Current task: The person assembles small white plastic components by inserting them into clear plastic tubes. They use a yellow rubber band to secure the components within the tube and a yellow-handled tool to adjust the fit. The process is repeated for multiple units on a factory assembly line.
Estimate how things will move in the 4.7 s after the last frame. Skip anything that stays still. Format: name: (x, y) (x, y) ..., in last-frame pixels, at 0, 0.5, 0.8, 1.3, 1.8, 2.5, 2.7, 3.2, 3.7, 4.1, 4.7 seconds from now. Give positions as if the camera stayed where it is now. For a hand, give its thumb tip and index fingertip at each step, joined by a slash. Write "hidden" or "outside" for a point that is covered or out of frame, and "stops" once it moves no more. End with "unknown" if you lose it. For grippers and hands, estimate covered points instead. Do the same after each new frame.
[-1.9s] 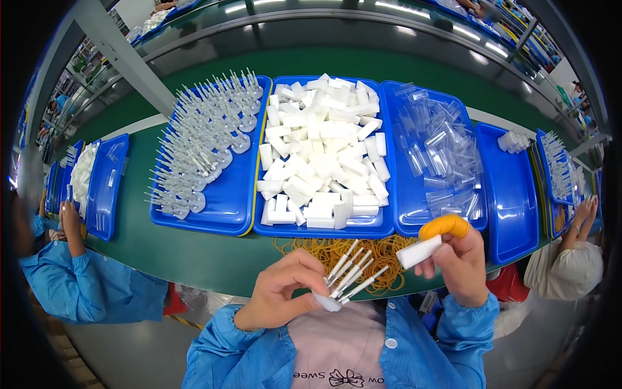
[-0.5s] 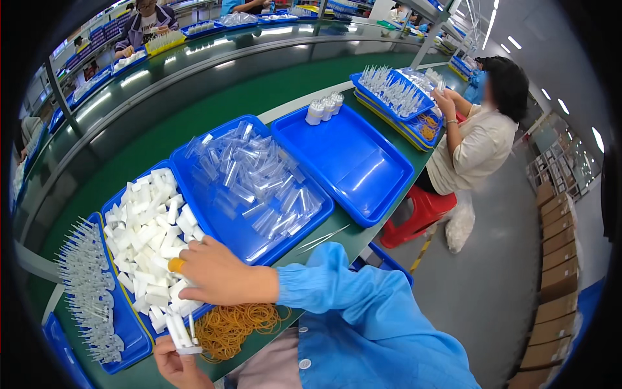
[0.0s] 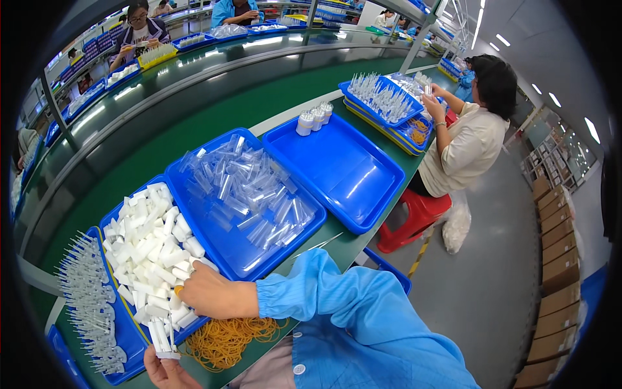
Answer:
gray pronged plastic holder: (166, 349) (178, 349) (195, 342) (196, 342) (197, 345) (196, 348) (196, 350) (175, 348) (176, 349) (192, 350) (206, 339)
white foam wedge: (159, 335) (174, 336) (196, 328) (199, 333) (201, 335) (201, 339) hidden hidden hidden hidden hidden
white foam wedge: hidden (175, 286) (179, 311) (183, 294) (185, 295) (187, 312) (187, 334) hidden hidden hidden hidden
left hand: (162, 365)/(150, 348) (174, 357)/(165, 343) (190, 351)/(185, 340) (195, 353)/(190, 345) (196, 355)/(191, 346) (197, 356)/(194, 350) (195, 357)/(182, 348) (174, 356)/(164, 345) (169, 359)/(160, 345) (188, 356)/(185, 353) (206, 350)/(203, 344)
right hand: (198, 309)/(196, 298) (174, 276)/(175, 275) (171, 293)/(170, 296) (177, 280)/(177, 283) (178, 282)/(178, 289) (178, 303)/(180, 302) (180, 329)/(182, 321) (187, 279)/(184, 271) (186, 270)/(181, 264) (175, 282)/(167, 279) (181, 286)/(176, 276)

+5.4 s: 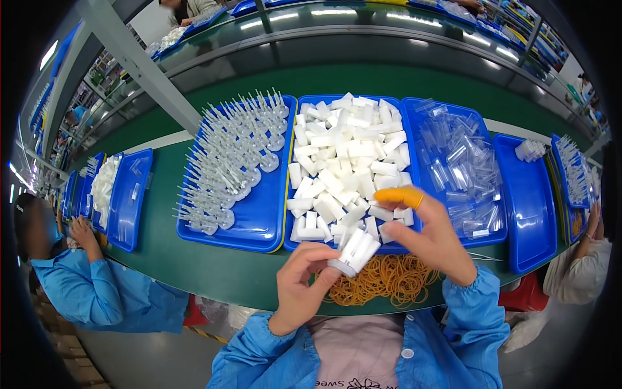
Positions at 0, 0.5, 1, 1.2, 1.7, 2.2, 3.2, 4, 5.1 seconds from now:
gray pronged plastic holder: (347, 263) (343, 259) (363, 273) (363, 273) (370, 277) (368, 271) (364, 283) (360, 273) (371, 281)
white foam wedge: hidden (387, 228) (399, 212) (390, 225) (395, 238) (382, 246) (374, 273) hidden hidden
white foam wedge: hidden hidden hidden hidden hidden hidden (387, 227) (386, 230) (382, 264)
left hand: (338, 271)/(335, 253) (332, 267)/(335, 253) (349, 286)/(362, 279) (350, 288)/(364, 280) (350, 295)/(368, 286) (351, 288)/(367, 281) (351, 288)/(352, 270) (343, 278)/(352, 270) (355, 296)/(369, 284)
right hand: (386, 231)/(384, 207) (392, 231)/(394, 220) (405, 205)/(391, 203) (396, 216)/(381, 217) (394, 231)/(385, 232) (380, 243)/(377, 237) (386, 263)/(384, 257) (398, 233)/(398, 222) (386, 251)/(382, 248)

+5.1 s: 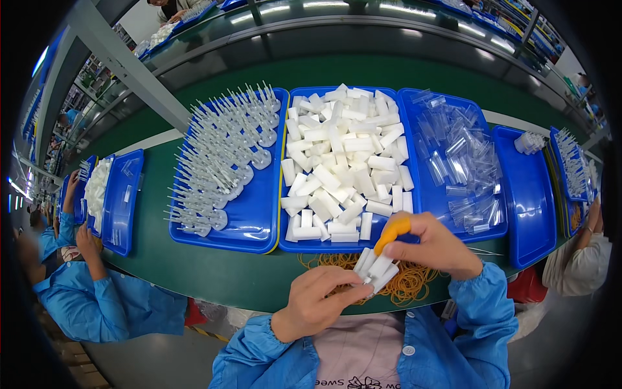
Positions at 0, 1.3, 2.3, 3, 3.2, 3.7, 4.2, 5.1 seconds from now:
gray pronged plastic holder: (370, 281) (355, 276) (371, 284) (365, 277) (359, 262) (360, 266) (375, 279) (368, 262)
clear plastic tube: hidden (438, 198) (420, 255) (406, 257) (402, 257) (406, 263) (392, 286) (383, 270)
left hand: (353, 297)/(368, 286) (357, 290)/(345, 250) (368, 303)/(365, 269) (365, 294)/(351, 249) (351, 281)/(344, 243) (354, 283)/(348, 249) (370, 297)/(365, 256) (360, 282)/(354, 240)
right hand: (384, 251)/(381, 246) (446, 209)/(446, 186) (422, 269)/(425, 229) (409, 271)/(405, 239) (412, 264)/(409, 235) (419, 270)/(427, 246) (403, 293)/(413, 270) (459, 229)/(461, 199)

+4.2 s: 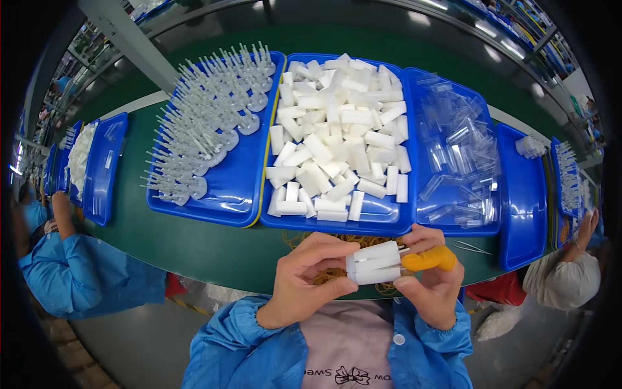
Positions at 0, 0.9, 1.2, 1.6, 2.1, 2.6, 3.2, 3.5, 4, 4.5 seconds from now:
gray pronged plastic holder: (363, 266) (357, 247) (370, 257) (375, 266) (371, 268) (362, 250) (371, 271) (354, 244) (350, 241) (369, 255)
clear plastic tube: (381, 275) (371, 257) (388, 265) hidden hidden hidden hidden hidden hidden hidden
clear plastic tube: hidden (455, 215) (432, 229) (431, 242) (422, 257) (411, 251) (388, 279) (371, 252) (367, 248) hidden
clear plastic tube: hidden hidden hidden hidden hidden hidden hidden hidden (440, 194) (429, 223)
left hand: (355, 285)/(353, 240) (346, 268)/(342, 220) (358, 279)/(358, 238) (366, 286)/(371, 248) (360, 289)/(375, 258) (353, 273)/(351, 234) (362, 294)/(360, 256) (345, 266)/(336, 229) (343, 263)/(330, 217) (361, 279)/(353, 238)
right hand: (391, 284)/(404, 260) (456, 222)/(462, 190) (435, 239)/(449, 198) (430, 257)/(449, 220) (425, 271)/(439, 231) (426, 257)/(434, 236) (402, 288)/(411, 261) (439, 227)/(442, 203) (436, 197)/(439, 183) (449, 208)/(445, 204)

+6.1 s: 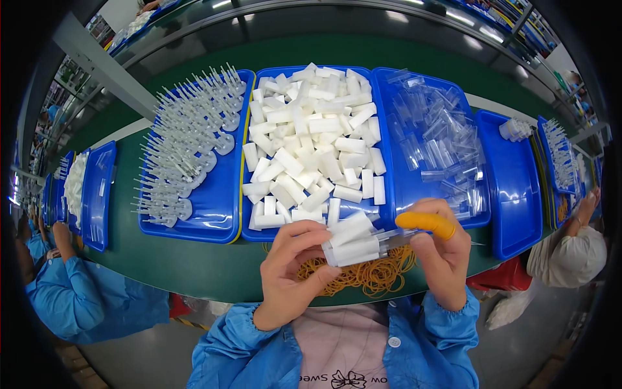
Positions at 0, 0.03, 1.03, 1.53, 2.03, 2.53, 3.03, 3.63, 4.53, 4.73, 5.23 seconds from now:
gray pronged plastic holder: (342, 248) (342, 249) (348, 259) (332, 253) (353, 261) (363, 262) (371, 265) (362, 251) (360, 279) (350, 255) (340, 247)
clear plastic tube: (395, 237) (392, 241) (367, 267) (349, 262) hidden hidden hidden hidden hidden hidden hidden
clear plastic tube: hidden hidden hidden (428, 196) (414, 219) (411, 228) (420, 239) (407, 249) (378, 288) (369, 262) (356, 254)
left hand: (340, 272)/(329, 235) (340, 274)/(329, 236) (335, 282)/(328, 247) (317, 272)/(309, 239) (349, 284)/(336, 246) (359, 289)/(352, 248) (367, 290)/(374, 250) (354, 280)/(349, 238) (351, 302)/(346, 261) (339, 279)/(336, 240) (329, 268)/(323, 231)
right hand: (411, 237)/(409, 220) (411, 236)/(410, 219) (413, 249)/(416, 231) (428, 204)/(428, 186) (410, 232)/(421, 185) (398, 245)/(420, 201) (405, 255)/(433, 214) (424, 256)/(432, 228) (392, 289)/(402, 275) (418, 227)/(416, 208) (435, 177)/(430, 149)

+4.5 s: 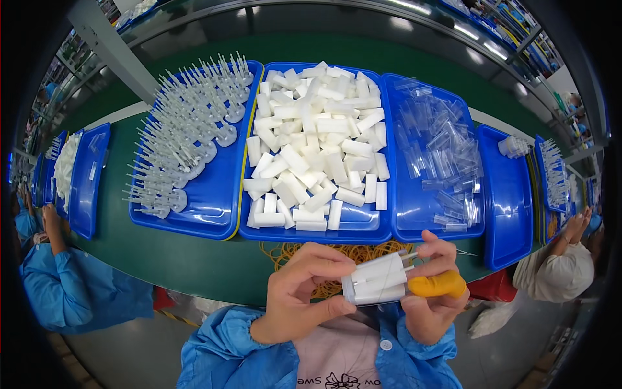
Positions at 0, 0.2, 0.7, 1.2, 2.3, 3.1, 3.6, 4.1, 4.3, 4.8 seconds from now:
gray pronged plastic holder: (363, 284) (354, 260) (343, 250) (359, 262) (377, 314) (349, 312) (312, 291) (355, 302) (357, 333) (331, 315)
clear plastic tube: (381, 294) (372, 268) (359, 259) hidden hidden hidden hidden hidden hidden hidden
clear plastic tube: hidden hidden hidden (419, 239) (402, 281) hidden hidden hidden hidden hidden
yellow rubber band: hidden hidden hidden hidden hidden hidden (414, 265) (382, 312) (382, 320) (343, 322)
left hand: (353, 307)/(350, 266) (341, 283)/(339, 244) (331, 272)/(326, 233) (350, 286)/(343, 253) (374, 314)/(383, 260) (365, 331)/(384, 293) (327, 300)/(335, 273) (377, 328)/(377, 302) (370, 344)/(374, 324) (345, 340)/(351, 312)
right hand: (395, 296)/(405, 281) (421, 235)/(420, 217) (436, 186)/(434, 159) (439, 241)/(453, 191) (415, 279)/(409, 229) (354, 346)/(351, 316) (421, 262)/(429, 258) (385, 306)/(396, 294) (384, 306)/(388, 292) (366, 332)/(366, 314)

